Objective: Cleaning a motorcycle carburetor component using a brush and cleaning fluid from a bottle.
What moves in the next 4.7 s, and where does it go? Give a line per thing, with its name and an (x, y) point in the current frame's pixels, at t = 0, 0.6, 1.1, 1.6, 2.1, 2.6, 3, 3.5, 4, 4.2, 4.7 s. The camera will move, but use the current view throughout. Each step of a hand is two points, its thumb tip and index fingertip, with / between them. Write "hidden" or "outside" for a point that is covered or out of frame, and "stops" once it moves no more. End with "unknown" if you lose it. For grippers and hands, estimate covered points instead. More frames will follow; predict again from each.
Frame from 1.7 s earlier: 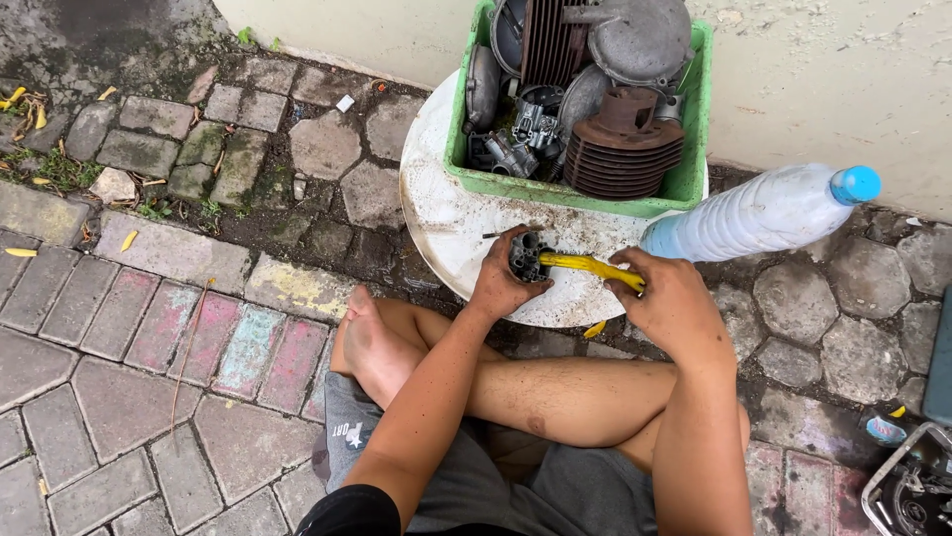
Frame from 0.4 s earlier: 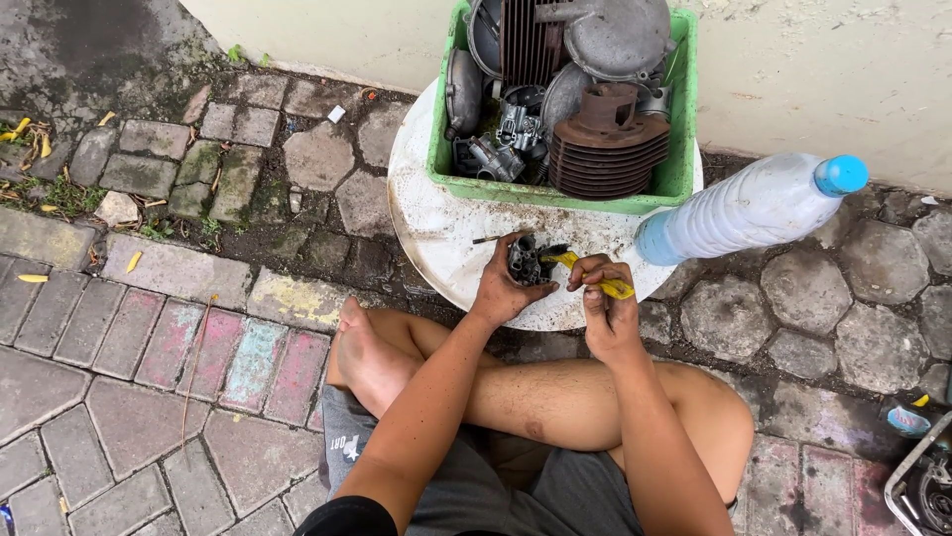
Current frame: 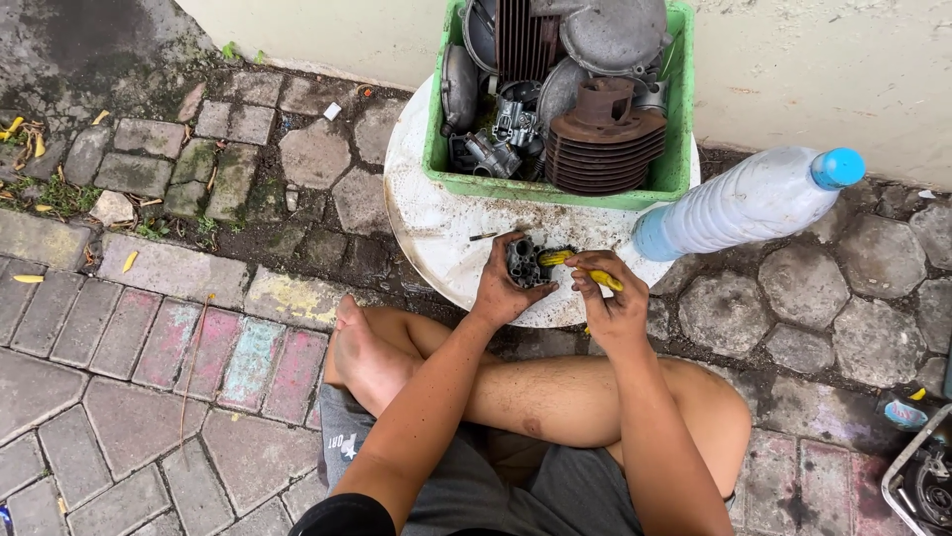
right hand: (574, 272)/(573, 268) (583, 264)/(578, 261) (568, 270)/(560, 266) (580, 275)/(580, 278) (594, 273)/(596, 267) (573, 266)/(576, 250) (568, 257)/(562, 247) (577, 281)/(556, 269) (584, 292)/(558, 284) (580, 287)/(570, 285) (572, 272)/(568, 271)

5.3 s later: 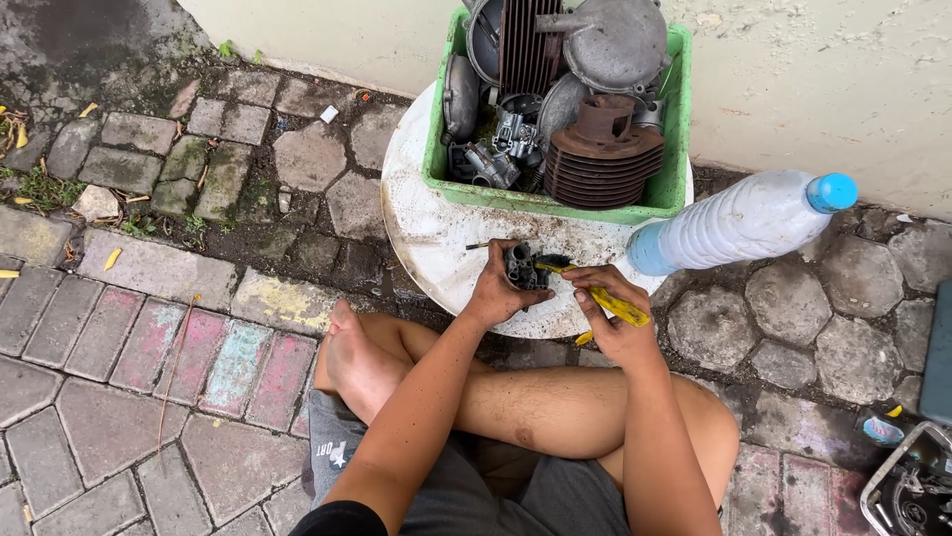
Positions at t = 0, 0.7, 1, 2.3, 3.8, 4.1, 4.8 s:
yellow-handled brush: (593, 292) (584, 281) (580, 272) (570, 281) stops
right hand: (577, 290)/(572, 289) (578, 272)/(572, 273) (581, 275)/(578, 264) (569, 289)/(564, 279) (572, 275)/(569, 269) (571, 283)/(566, 278) (567, 288)/(562, 280)

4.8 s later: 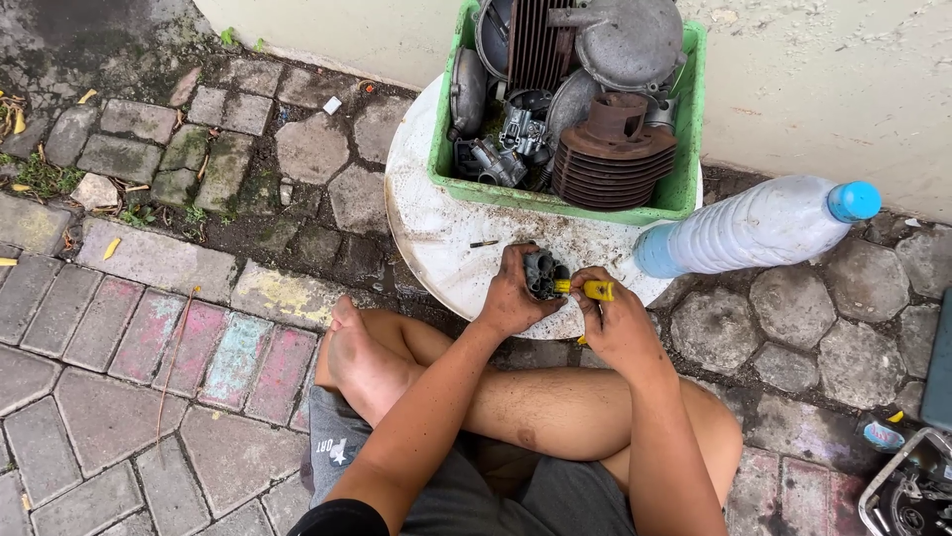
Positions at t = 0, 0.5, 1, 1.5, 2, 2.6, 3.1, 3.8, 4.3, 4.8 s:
yellow-handled brush: (583, 287) (589, 281) (589, 287) (590, 285) (593, 279) (596, 288) (605, 283) (605, 278) (624, 265) (616, 275)
left hand: (565, 300)/(536, 250) (565, 298)/(535, 250) (565, 299)/(534, 250) (566, 301)/(536, 251) (565, 294)/(528, 249) (562, 297)/(541, 249) (564, 298)/(545, 253) stops
right hand: (578, 294)/(572, 285) (588, 281)/(582, 277) (583, 293)/(579, 286) (588, 287)/(582, 281) (596, 279)/(590, 266) (574, 281)/(578, 278) (587, 281)/(589, 278) (585, 273)/(588, 273) (614, 263)/(606, 251) (602, 267)/(608, 268)

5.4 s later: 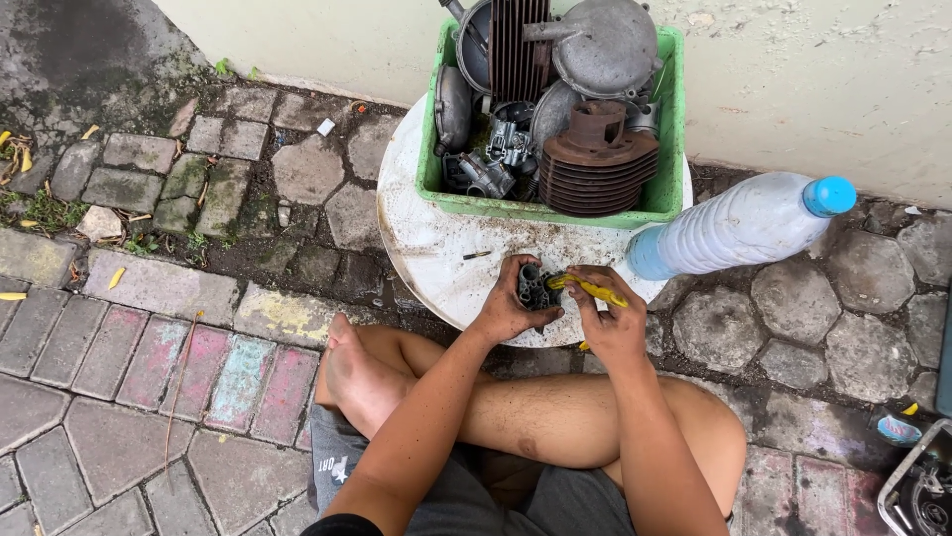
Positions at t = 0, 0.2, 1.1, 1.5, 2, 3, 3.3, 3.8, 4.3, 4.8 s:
left hand: (560, 311)/(537, 264) (561, 311)/(538, 262) (562, 313)/(540, 265) (566, 307)/(542, 267) (559, 294)/(532, 261) (556, 295)/(534, 254) (557, 294)/(535, 253) (555, 291)/(533, 252) (553, 301)/(535, 258) (557, 299)/(536, 257)
right hand: (575, 277)/(582, 276) (574, 282)/(570, 275) (574, 282)/(577, 279) (580, 281)/(575, 276) (565, 297)/(570, 289) (575, 284)/(573, 284) (579, 286)/(578, 283) (581, 287)/(576, 280) (562, 290)/(553, 282) (565, 284)/(562, 278)

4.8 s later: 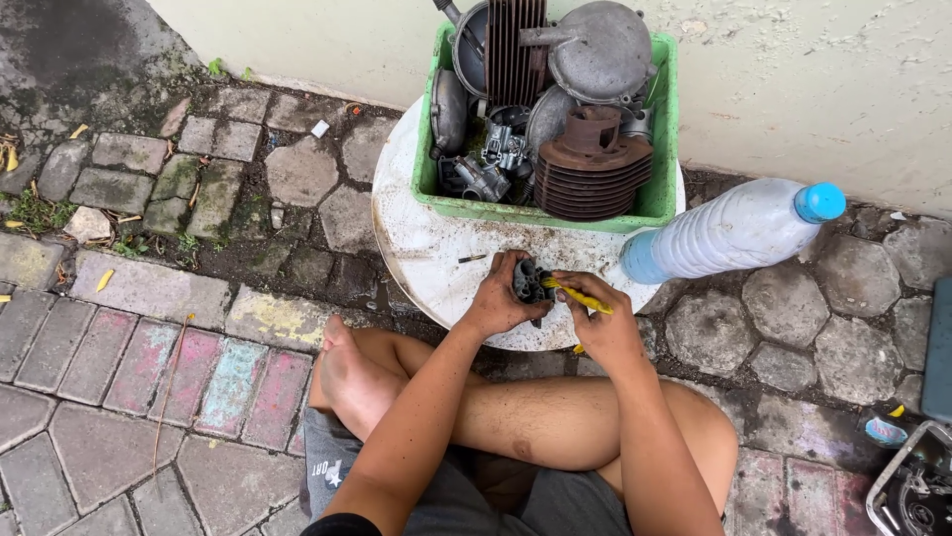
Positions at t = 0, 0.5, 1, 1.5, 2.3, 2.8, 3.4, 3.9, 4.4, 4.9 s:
yellow-handled brush: (576, 295) (582, 291) (585, 290) (582, 287) (586, 286) (597, 282) (599, 294) (587, 300) (592, 302) (588, 309)
left hand: (552, 303)/(532, 262) (553, 305)/(531, 263) (552, 305)/(531, 263) (552, 306)/(530, 265) (552, 301)/(530, 263) (542, 289)/(533, 269) (543, 298)/(522, 273) (537, 285)/(510, 271) (543, 289)/(522, 269) (549, 298)/(530, 274)
right hand: (561, 288)/(557, 283) (565, 287)/(562, 281) (570, 284)/(567, 278) (570, 285)/(569, 280) (577, 285)/(572, 281) (583, 276)/(585, 276) (585, 282)/(580, 284) (577, 294)/(579, 293) (582, 299)/(584, 302) (578, 310)/(581, 315)

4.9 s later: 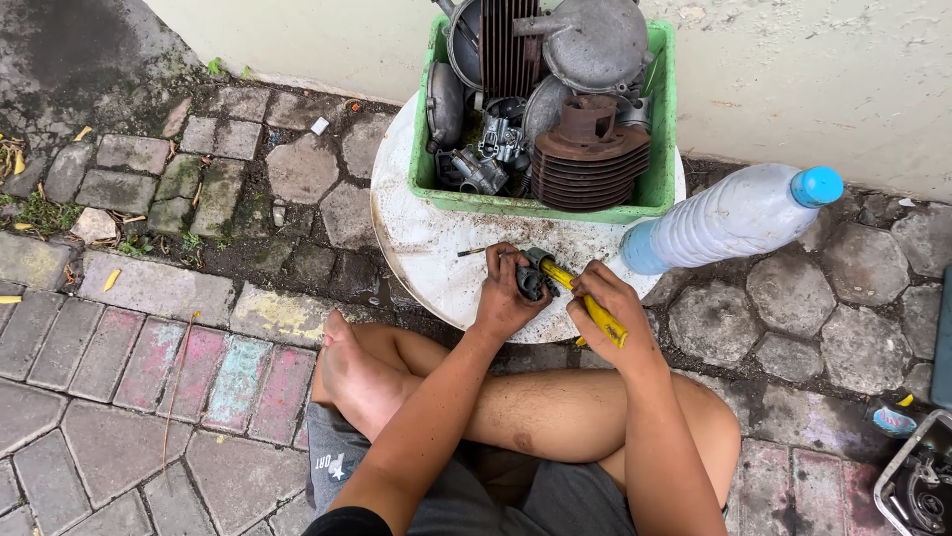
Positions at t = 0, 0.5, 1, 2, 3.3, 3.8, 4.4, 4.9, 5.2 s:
yellow-handled brush: (583, 298) (587, 299) (606, 287) (584, 287) (547, 298) (553, 279) (548, 283) (552, 273) (555, 276)
left hand: (546, 288)/(527, 265) (542, 281)/(521, 257) (534, 281)/(512, 260) (537, 291)/(526, 256) (509, 281)/(515, 253) (530, 278)/(519, 250) (541, 286)/(537, 256) (534, 284)/(531, 252) (548, 294)/(534, 257)
right hand: (573, 300)/(576, 304) (580, 303)/(583, 305) (595, 281)/(593, 282) (571, 289)/(581, 286) (557, 315)/(541, 295) (569, 309)/(568, 277) (568, 312)/(560, 292) (566, 307)/(560, 291) (571, 305)/(563, 289)

